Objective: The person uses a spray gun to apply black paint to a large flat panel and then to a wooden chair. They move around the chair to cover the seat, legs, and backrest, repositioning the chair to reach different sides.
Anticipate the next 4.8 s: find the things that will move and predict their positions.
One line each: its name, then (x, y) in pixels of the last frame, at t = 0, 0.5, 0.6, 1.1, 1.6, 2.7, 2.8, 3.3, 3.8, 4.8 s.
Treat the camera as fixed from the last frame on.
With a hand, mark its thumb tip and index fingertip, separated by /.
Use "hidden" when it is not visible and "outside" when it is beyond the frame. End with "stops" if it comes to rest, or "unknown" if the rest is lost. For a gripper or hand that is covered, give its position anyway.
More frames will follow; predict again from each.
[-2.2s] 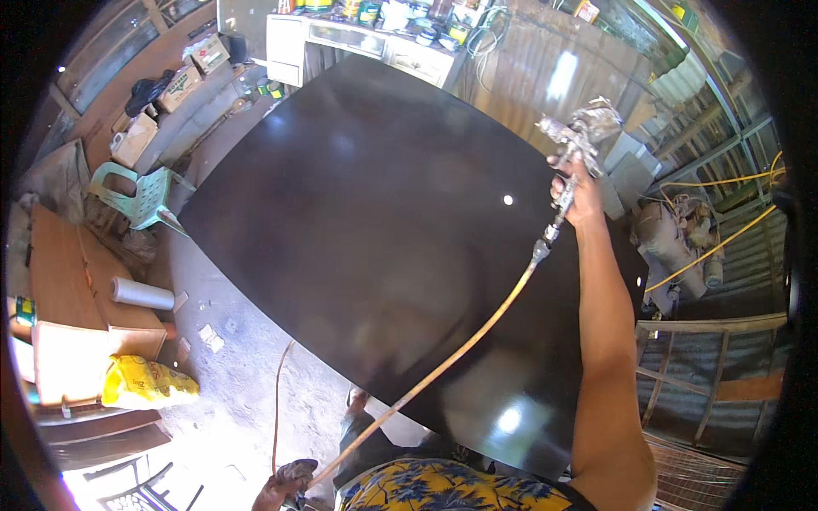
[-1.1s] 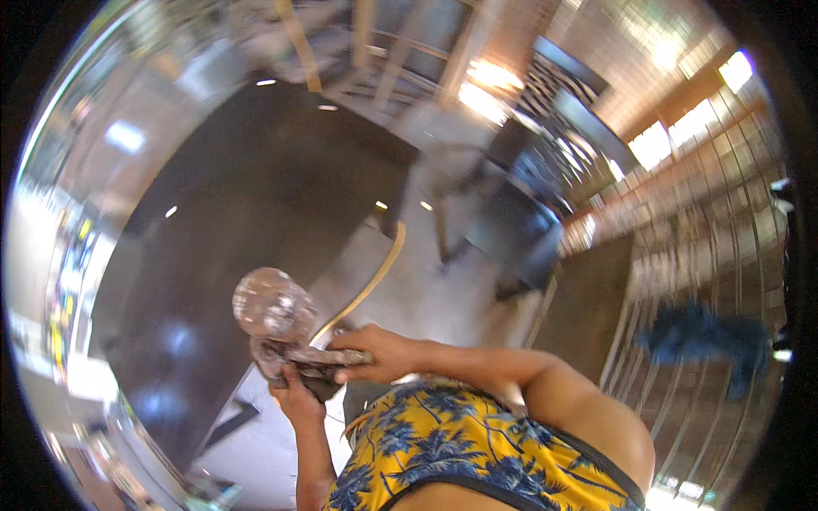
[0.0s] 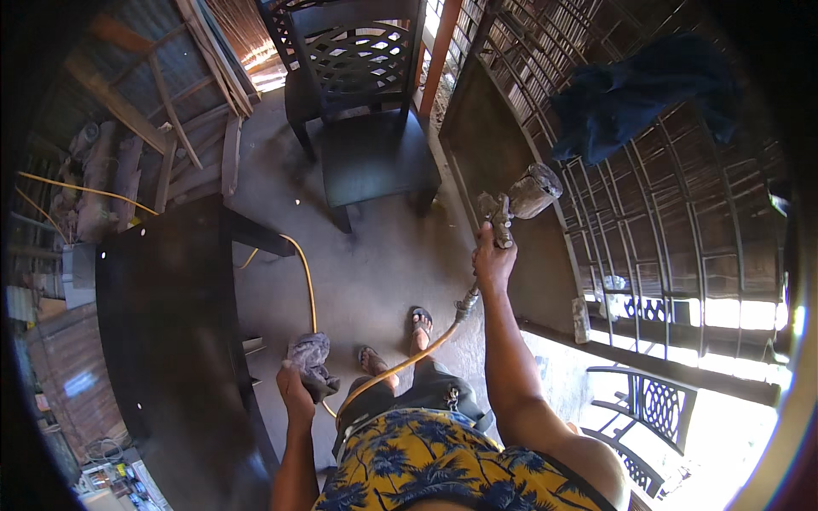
metal spray gun with paint cup: (509, 212) (482, 251) (473, 267) (476, 301) (478, 299) (484, 273) (483, 267) (479, 261) (484, 257) (477, 172)
yellow air hose: (383, 374) (362, 359) (358, 354) (365, 357) (368, 356) (373, 344) (374, 341) (371, 342) (375, 337) (382, 321)
crumpled purple-grey rag: (312, 362) (348, 304) (357, 279) (385, 216) (383, 228) (377, 235) (377, 229) (370, 199) (366, 184) (349, 381)
black lattice-back wooden chair: (376, 143) (376, 143) (376, 143) (380, 149) (379, 157) (367, 160) (367, 157) (360, 146) (360, 140) (365, 145)
left hand: (286, 360)/(304, 354) (340, 299)/(347, 289) (351, 267)/(358, 263) (370, 197)/(379, 200) (367, 210)/(375, 211) (363, 218)/(367, 220) (361, 210)/(364, 212) (352, 179)/(352, 186) (349, 164)/(350, 176) (360, 369)/(350, 362)
right hand: (486, 222)/(481, 231) (462, 269)/(459, 270) (453, 285)/(449, 286) (458, 317)/(459, 314) (461, 315)/(462, 312) (467, 290)/(467, 285) (469, 285)/(464, 286) (462, 282)/(456, 282) (465, 275)/(462, 273) (455, 191)/(453, 198)

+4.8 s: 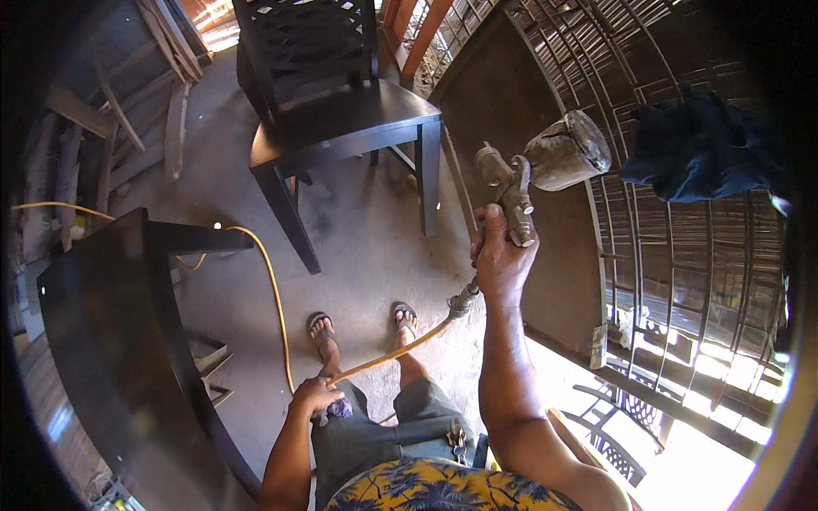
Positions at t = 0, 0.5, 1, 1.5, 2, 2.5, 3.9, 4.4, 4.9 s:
metal spray gun with paint cup: (527, 181) (480, 219) (473, 249) (494, 190) (497, 168) (485, 187) (482, 190) (484, 166) (464, 216)
yellow air hose: (377, 362) (369, 361) (368, 364) (379, 328) (382, 312) (379, 323) (378, 338) (373, 324) (362, 353)
crumpled purple-grey rag: (335, 409) (315, 395) (309, 378) (314, 342) (316, 328) (323, 337) (332, 356) (318, 351) (305, 360)
left hand: (346, 397)/(333, 384) (314, 382)/(301, 376) (312, 362)/(303, 359) (311, 326)/(301, 327) (317, 314)/(303, 312) (325, 323)/(311, 321) (335, 343)/(321, 342) (318, 337)/(306, 338) (307, 348)/(294, 347)
right hand: (493, 206)/(484, 213) (452, 237)/(459, 238) (451, 268)/(459, 267) (468, 217)/(474, 216) (474, 192)/(479, 193) (463, 211)/(471, 211) (460, 214)/(469, 213) (460, 190)/(470, 193) (440, 234)/(452, 235)

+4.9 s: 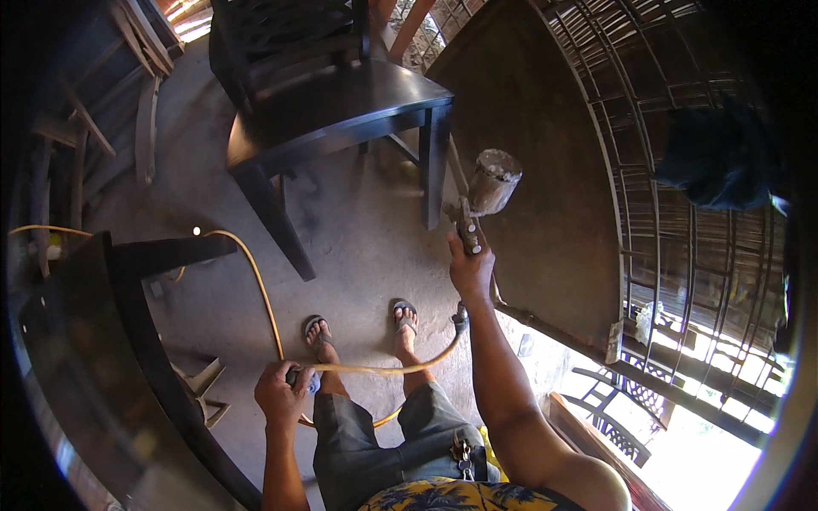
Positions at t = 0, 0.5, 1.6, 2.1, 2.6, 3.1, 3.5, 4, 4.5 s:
metal spray gun with paint cup: (476, 211) (461, 161) (448, 255) (491, 214) (463, 245) (497, 206) (477, 157) (406, 157) (502, 141)
yellow air hose: (373, 370) (351, 345) (344, 381) (365, 369) (374, 387) (380, 387) (377, 388) (366, 400) (376, 387)
crumpled purple-grey rag: (308, 381) (293, 377) (293, 392) (317, 393) (331, 400) (325, 409) (326, 412) (323, 420) (329, 414)
left hand: (309, 367)/(295, 367) (290, 364)/(277, 366) (296, 381)/(283, 382) (317, 382)/(304, 383) (336, 390)/(321, 388) (323, 398)/(309, 398) (319, 400)/(307, 400) (318, 409)/(304, 409) (323, 403)/(310, 403)
right hand: (450, 232)/(462, 232) (430, 188)/(446, 191) (424, 264)/(435, 268) (455, 239)/(461, 240) (440, 262)/(449, 261) (467, 234)/(473, 233) (448, 185)/(462, 181) (389, 211)/(401, 193) (473, 164)/(483, 158)

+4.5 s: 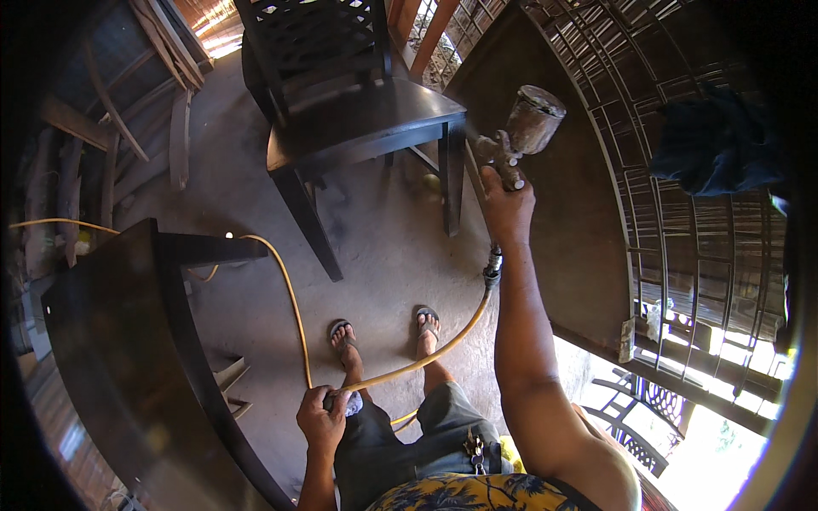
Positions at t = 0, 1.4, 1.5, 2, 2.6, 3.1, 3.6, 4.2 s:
metal spray gun with paint cup: (510, 149) (416, 168) (442, 164) (457, 174) (435, 183) (463, 182) (418, 185) (487, 175)
yellow air hose: (396, 373) (371, 394) (375, 392) (382, 392) (382, 395) (382, 393) (384, 398) (387, 390)
crumpled purple-grey rag: (350, 404) (333, 418) stops
left hand: (345, 392)/(332, 392) (330, 407)/(317, 407) (331, 406)/(318, 406) (336, 405)/(323, 405) (338, 407)/(325, 407) (332, 405)/(321, 404) (339, 407)/(326, 405) (332, 405)/(320, 404)
right hand: (485, 170)/(494, 166) (394, 203)/(411, 198) (418, 198)/(431, 191) (433, 210)/(443, 205) (415, 218)/(427, 214) (436, 212)/(448, 210) (404, 226)/(412, 219) (455, 200)/(467, 197)

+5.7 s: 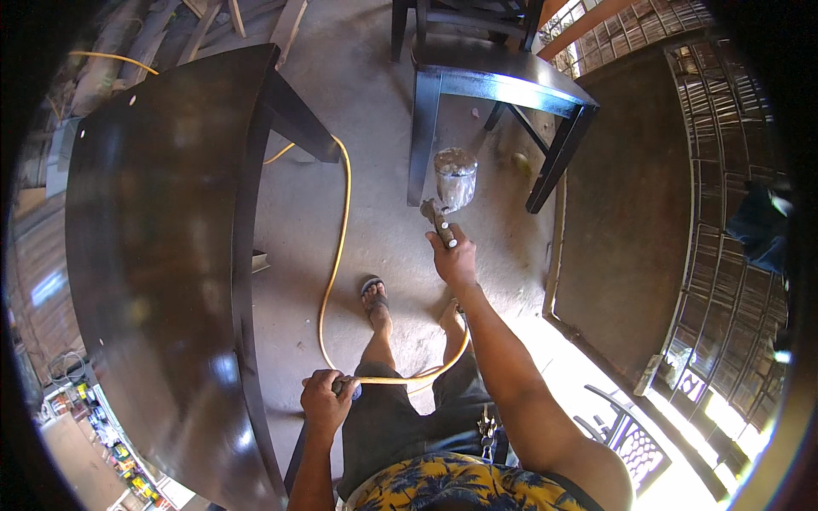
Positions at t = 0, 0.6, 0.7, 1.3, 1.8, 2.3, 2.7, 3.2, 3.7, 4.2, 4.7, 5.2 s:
metal spray gun with paint cup: (444, 207) (451, 192) (461, 171) (465, 148) (441, 213) (465, 170) (492, 123) (479, 164) (463, 199) (486, 141) (496, 151) (479, 151)
yellow air hose: (396, 381) (402, 374) (404, 368) (419, 358) (417, 374) (424, 361) (433, 343) (431, 350) (436, 352) (439, 326) (446, 342) (449, 308)
crumpled purple-grey rag: (351, 390) (356, 383) (359, 380) (373, 373) (379, 380) (382, 373) (385, 365) (394, 363) (414, 358) (395, 346) (387, 351) (403, 305)
left hand: (354, 380)/(340, 377) (360, 375)/(345, 370) (360, 372)/(347, 368) (375, 363)/(361, 361) (386, 372)/(372, 367) (386, 365)/(372, 360) (386, 355)/(372, 351) (399, 353)/(385, 348) (422, 352)/(411, 343) (397, 338)/(387, 332) (390, 345)/(376, 338) (412, 312)/(399, 296)
right hand: (428, 232)/(442, 234) (433, 218)/(447, 222) (438, 201)/(453, 207) (444, 183)/(460, 187) (431, 238)/(442, 234) (450, 200)/(461, 199) (471, 153)/(481, 155) (467, 191)/(468, 195) (457, 220)/(459, 222) (468, 168)/(470, 170) (477, 180)/(482, 180) (474, 176)/(472, 184)

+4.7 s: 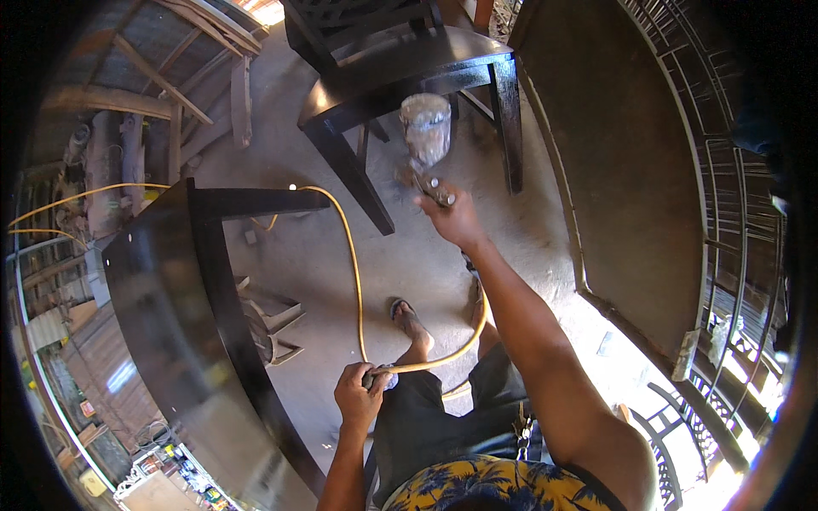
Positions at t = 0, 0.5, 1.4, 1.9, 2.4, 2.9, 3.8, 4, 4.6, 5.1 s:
metal spray gun with paint cup: (426, 158) (422, 161) (406, 116) (403, 115) (411, 134) (410, 126) (463, 105) (462, 103) (467, 120) (466, 140)
yellow air hose: (428, 365) (437, 328) (435, 274) (434, 272) (441, 282) (437, 278) (425, 263) (427, 263) (434, 274) (436, 285)
crumpled purple-grey rag: (385, 379) (402, 331) (416, 299) (417, 293) (419, 298) (419, 296) (417, 293) (418, 292) (416, 292) (412, 296)
left hand: (387, 374)/(372, 370) (413, 335)/(396, 323) (428, 300)/(413, 291) (428, 290)/(416, 286) (431, 296)/(418, 290) (432, 293)/(419, 290) (424, 291)/(413, 281) (425, 290)/(413, 281) (423, 289)/(414, 282) (419, 295)/(412, 288)
right hand: (415, 199)/(426, 193) (424, 189)/(430, 195) (394, 131)/(402, 132) (389, 130)/(401, 125) (401, 151)/(410, 146) (400, 147)/(410, 144) (443, 121)/(453, 123) (444, 118)/(454, 120) (450, 136)/(459, 134) (451, 155)/(460, 157)

